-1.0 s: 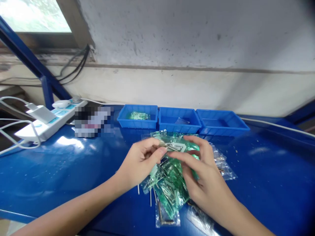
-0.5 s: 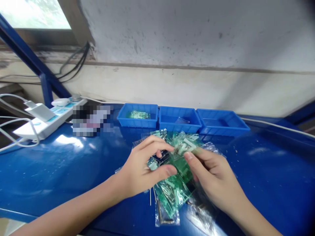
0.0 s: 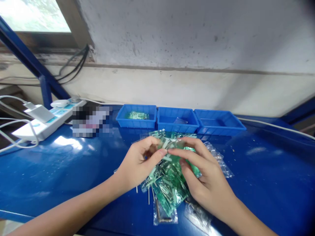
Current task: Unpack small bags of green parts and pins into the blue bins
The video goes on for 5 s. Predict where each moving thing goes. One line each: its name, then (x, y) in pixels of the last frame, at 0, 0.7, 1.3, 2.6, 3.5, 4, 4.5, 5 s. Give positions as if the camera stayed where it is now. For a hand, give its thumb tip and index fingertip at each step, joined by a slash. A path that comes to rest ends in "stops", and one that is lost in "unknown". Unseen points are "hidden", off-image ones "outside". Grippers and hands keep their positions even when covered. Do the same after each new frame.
small green bag of parts: (170, 146) (169, 148) (159, 132) (139, 113) stops
small green bag of parts: hidden hidden hidden (174, 157) (177, 151) (173, 150) (179, 151) (170, 151)
left hand: (166, 150)/(165, 154) (162, 144)/(166, 158) (148, 133)/(151, 127) (161, 157)/(171, 164) (161, 152)/(165, 156) (162, 141)/(168, 155) (162, 156)/(170, 158) (161, 139)/(165, 152)
right hand: (183, 162)/(169, 153) (179, 159)/(168, 146) (185, 161)/(169, 153) (179, 158)/(177, 140) (191, 144)/(180, 155) (186, 154)/(178, 151) (192, 146)/(183, 151) (188, 154)/(179, 153)

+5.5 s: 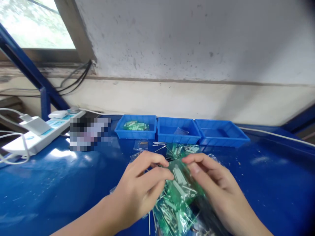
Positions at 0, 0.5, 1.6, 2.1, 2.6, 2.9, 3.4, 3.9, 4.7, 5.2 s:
small green bag of parts: (180, 180) (174, 172) (149, 122) stops
small clear bag of pins: hidden hidden hidden (176, 164) (176, 171) (176, 173) (177, 174) (176, 173) (179, 164) (174, 158)
left hand: (160, 173)/(173, 178) (169, 162)/(169, 158) (144, 147)/(144, 151) (168, 161)/(169, 165) (173, 177)/(172, 185) (171, 173)/(172, 178) (163, 170)/(174, 159) (173, 167)/(171, 178) (168, 164)/(178, 172) (168, 164)/(169, 171)
right hand: (192, 164)/(183, 159) (189, 179)/(180, 179) (184, 166)/(180, 163) (186, 161)/(184, 169) (182, 179)/(180, 185) (185, 179)/(175, 180) (184, 172)/(184, 188) (190, 177)/(172, 165) (191, 170)/(188, 168) (185, 169)/(181, 163)

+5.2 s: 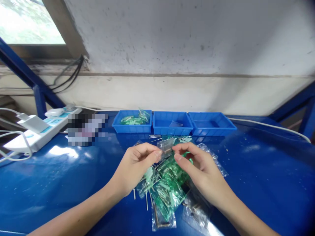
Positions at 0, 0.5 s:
small clear bag of pins: (166, 147) (176, 150)
left hand: (161, 152)/(162, 158) (159, 154)/(163, 148)
right hand: (175, 155)/(172, 151) (182, 150)/(182, 153)

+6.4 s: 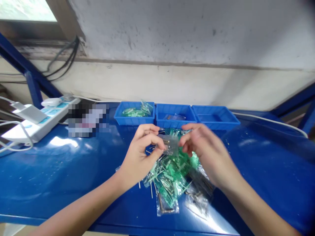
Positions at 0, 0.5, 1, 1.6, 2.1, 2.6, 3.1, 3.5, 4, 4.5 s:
small clear bag of pins: (170, 144) (172, 143) (177, 148) (177, 115) stops
small clear bag of pins: hidden (135, 148) (137, 151) (139, 154) (145, 135) (169, 142) (165, 140) (165, 140) (167, 141) (167, 143)
left hand: (162, 145)/(164, 150) (166, 139)/(172, 148) (166, 152)/(174, 155) (139, 150)/(142, 141) (144, 134)/(142, 130) (166, 146)/(164, 147) (165, 148)/(166, 148) (165, 149)/(167, 153) stops
right hand: (187, 136)/(182, 130) (184, 150)/(178, 150) (180, 148)/(175, 149) (195, 118)/(197, 105) (191, 126)/(187, 124) (173, 147)/(173, 153) (174, 144)/(171, 148) (172, 146)/(173, 152) (170, 150)/(171, 153) (171, 150)/(169, 150)

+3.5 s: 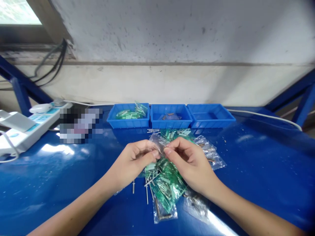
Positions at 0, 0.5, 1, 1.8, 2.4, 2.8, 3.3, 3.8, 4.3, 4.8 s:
small clear bag of pins: (159, 144) (161, 145) (161, 146) (161, 151) (161, 144) (183, 135) (173, 117) stops
small clear bag of pins: hidden hidden hidden hidden hidden hidden (145, 150) (153, 151) (159, 154) (161, 156)
left hand: (159, 153)/(161, 157) (159, 152)/(160, 156) (159, 154)/(160, 155) (154, 161)/(163, 166) (153, 147)/(154, 148) (143, 138)/(146, 136) (149, 151)/(147, 144) (150, 154)/(150, 148) (159, 151)/(157, 152) (159, 149)/(161, 153)
right hand: (166, 150)/(167, 156) (164, 153)/(165, 156) (165, 154)/(163, 153) (166, 150)/(163, 161) (173, 160)/(159, 157) (190, 137)/(186, 131) (174, 140)/(172, 129) (167, 149)/(163, 142) (166, 149)/(163, 155) (166, 154)/(166, 159)

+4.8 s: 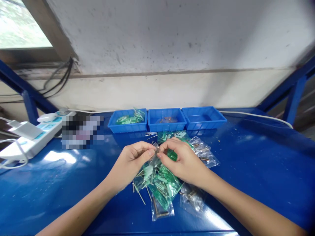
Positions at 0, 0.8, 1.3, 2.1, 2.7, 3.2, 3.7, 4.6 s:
small clear bag of pins: (156, 155) (155, 147) (153, 147) (154, 155) (153, 153) (157, 151) (156, 152) (161, 154)
left hand: (154, 149)/(156, 153) (150, 144)/(155, 149) (149, 144)/(148, 154) (154, 154)/(149, 156) (152, 148)/(152, 156) (154, 153)/(156, 153) (156, 154)/(154, 159) (151, 155)/(153, 156)
right hand: (161, 154)/(160, 158) (165, 149)/(163, 150) (163, 156)/(154, 154) (157, 156)/(154, 159) (164, 156)/(154, 153) (161, 152)/(159, 155) (159, 152)/(158, 155) (169, 138)/(160, 148)

